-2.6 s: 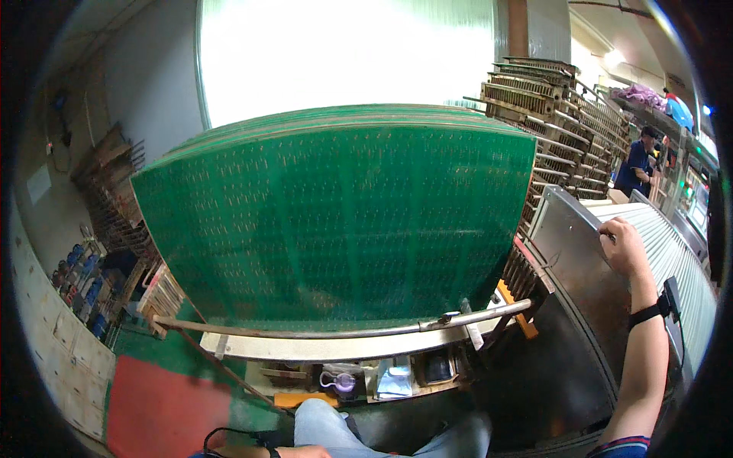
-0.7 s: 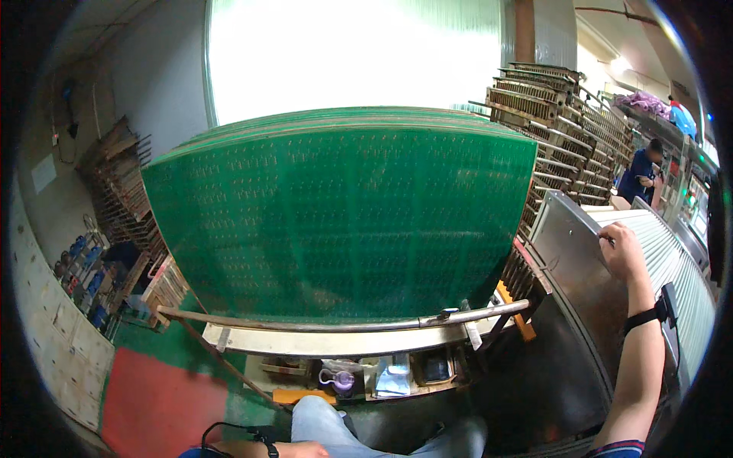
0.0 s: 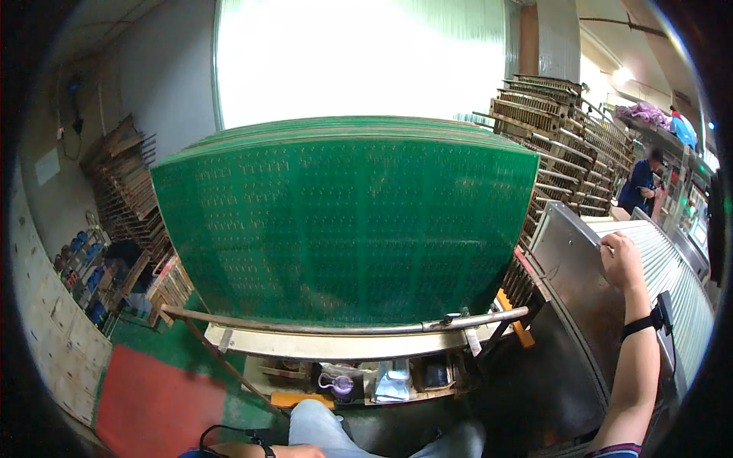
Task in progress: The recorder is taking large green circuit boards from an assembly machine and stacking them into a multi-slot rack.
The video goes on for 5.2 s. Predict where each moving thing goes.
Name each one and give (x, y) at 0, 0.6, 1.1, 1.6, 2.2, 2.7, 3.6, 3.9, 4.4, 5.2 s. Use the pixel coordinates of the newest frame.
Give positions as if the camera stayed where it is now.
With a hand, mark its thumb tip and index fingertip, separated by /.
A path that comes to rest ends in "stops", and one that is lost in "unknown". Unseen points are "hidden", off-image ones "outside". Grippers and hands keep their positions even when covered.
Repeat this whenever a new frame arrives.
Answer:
left hand: outside outside outside outside outside outside outside outside outside (303, 456)/outside

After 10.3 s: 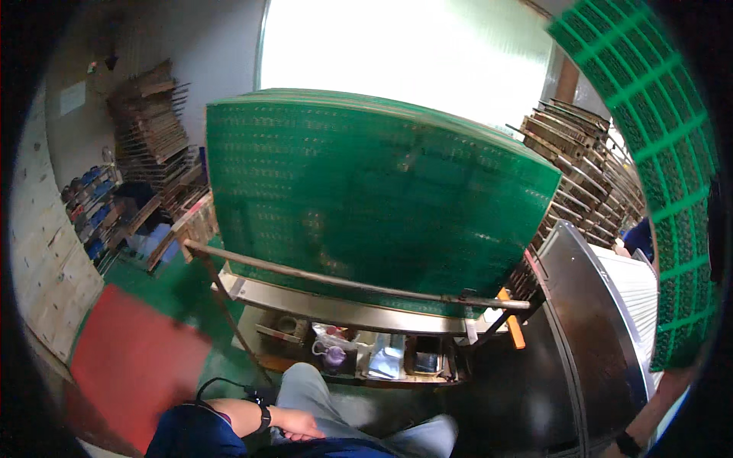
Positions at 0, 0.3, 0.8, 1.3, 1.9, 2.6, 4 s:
large green circuit board: hidden (557, 117) (406, 141) (382, 144) (389, 151) (428, 149) hidden
left hand: (326, 436)/(301, 438) (325, 433)/(300, 437) (319, 428)/(301, 434) (180, 181)/(170, 168) (203, 187)/(208, 174) (194, 181)/(189, 183) unknown

